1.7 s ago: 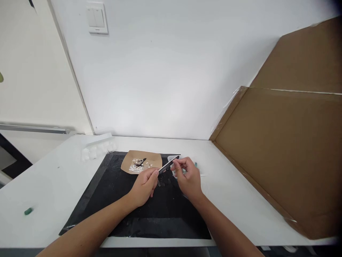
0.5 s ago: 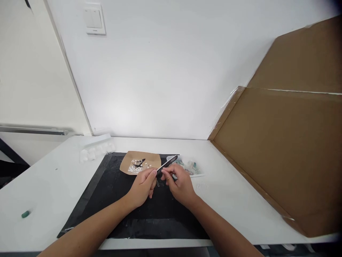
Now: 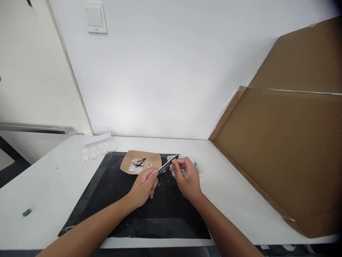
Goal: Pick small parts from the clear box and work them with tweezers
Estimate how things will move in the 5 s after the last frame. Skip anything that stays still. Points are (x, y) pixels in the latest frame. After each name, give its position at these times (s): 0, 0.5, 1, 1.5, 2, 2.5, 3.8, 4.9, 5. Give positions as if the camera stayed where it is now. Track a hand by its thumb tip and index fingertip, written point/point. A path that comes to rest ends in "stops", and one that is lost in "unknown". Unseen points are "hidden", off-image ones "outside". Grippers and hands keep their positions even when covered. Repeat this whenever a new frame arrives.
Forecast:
black nail file: (166, 166) (163, 163) (158, 159) (116, 143) (126, 145) (134, 146) (151, 154) (164, 165) (163, 165)
left hand: (158, 170)/(164, 174) (157, 168)/(162, 170) (153, 165)/(157, 162) (121, 145)/(123, 144) (129, 149)/(132, 148) (132, 150)/(139, 150) (147, 157)/(148, 165) (161, 171)/(162, 179) (160, 170)/(162, 178)
right hand: (173, 162)/(173, 165) (179, 161)/(180, 162) (182, 158)/(180, 154) (202, 154)/(197, 150) (199, 155)/(196, 151) (196, 150)/(193, 152) (180, 157)/(179, 160) (169, 165)/(170, 168) (169, 165)/(170, 167)

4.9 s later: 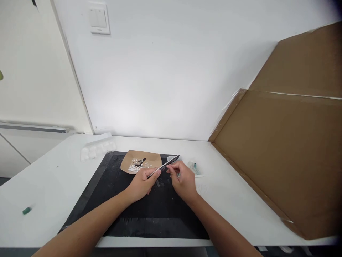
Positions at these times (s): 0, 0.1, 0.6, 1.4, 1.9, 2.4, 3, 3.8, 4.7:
left hand: (161, 171)/(162, 179) (160, 170)/(162, 179) (161, 170)/(162, 179) (160, 170)/(162, 177) (159, 167)/(161, 176) (159, 168)/(161, 177) (159, 168)/(160, 178) (159, 168)/(155, 181) (159, 168)/(154, 182)
right hand: (169, 165)/(169, 168) (169, 165)/(169, 168) (169, 165)/(169, 168) (175, 161)/(175, 164) (174, 161)/(174, 164) (174, 162)/(174, 164) (172, 163)/(172, 166) (168, 166)/(169, 170) (169, 165)/(169, 170)

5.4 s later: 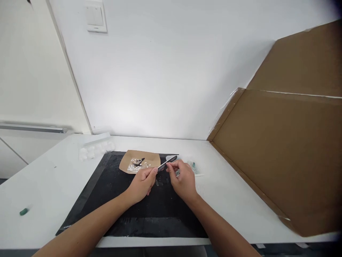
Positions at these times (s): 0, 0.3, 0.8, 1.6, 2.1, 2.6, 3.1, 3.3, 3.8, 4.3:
right hand: (168, 164)/(169, 167) (168, 164)/(169, 167) (176, 159)/(177, 162) (175, 159)/(176, 163) (174, 160)/(175, 163) (174, 160)/(175, 163) (172, 162)/(173, 165) (168, 165)/(169, 169) (168, 166)/(168, 169) (170, 163)/(171, 166)

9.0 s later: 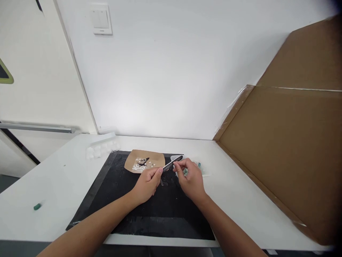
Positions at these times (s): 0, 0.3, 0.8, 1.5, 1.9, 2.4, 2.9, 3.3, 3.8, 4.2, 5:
right hand: (176, 162)/(176, 166) (179, 160)/(180, 164) (176, 163)/(176, 166) (174, 164)/(174, 167) (174, 163)/(174, 167) (173, 164)/(173, 168) (169, 168)/(170, 173) (174, 164)/(174, 168) (176, 163)/(176, 166) (179, 161)/(178, 163) (172, 166)/(173, 171)

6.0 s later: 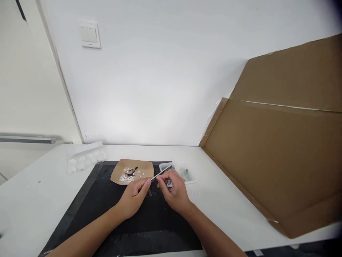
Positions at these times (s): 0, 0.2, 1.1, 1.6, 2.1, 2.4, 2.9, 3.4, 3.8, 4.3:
left hand: (151, 180)/(155, 191) (152, 181)/(155, 190) (150, 179)/(145, 194) (150, 179)/(145, 194) (150, 179)/(144, 193) (150, 179)/(144, 193) (152, 180)/(152, 192) (151, 179)/(147, 192) (151, 179)/(147, 192) (149, 178)/(144, 191)
right hand: (159, 178)/(160, 184) (158, 178)/(159, 183) (163, 174)/(163, 177) (165, 172)/(164, 174) (165, 171)/(164, 174) (159, 178)/(159, 181) (159, 177)/(159, 180) (161, 174)/(161, 176) (160, 176)/(161, 179) (161, 174)/(163, 176)

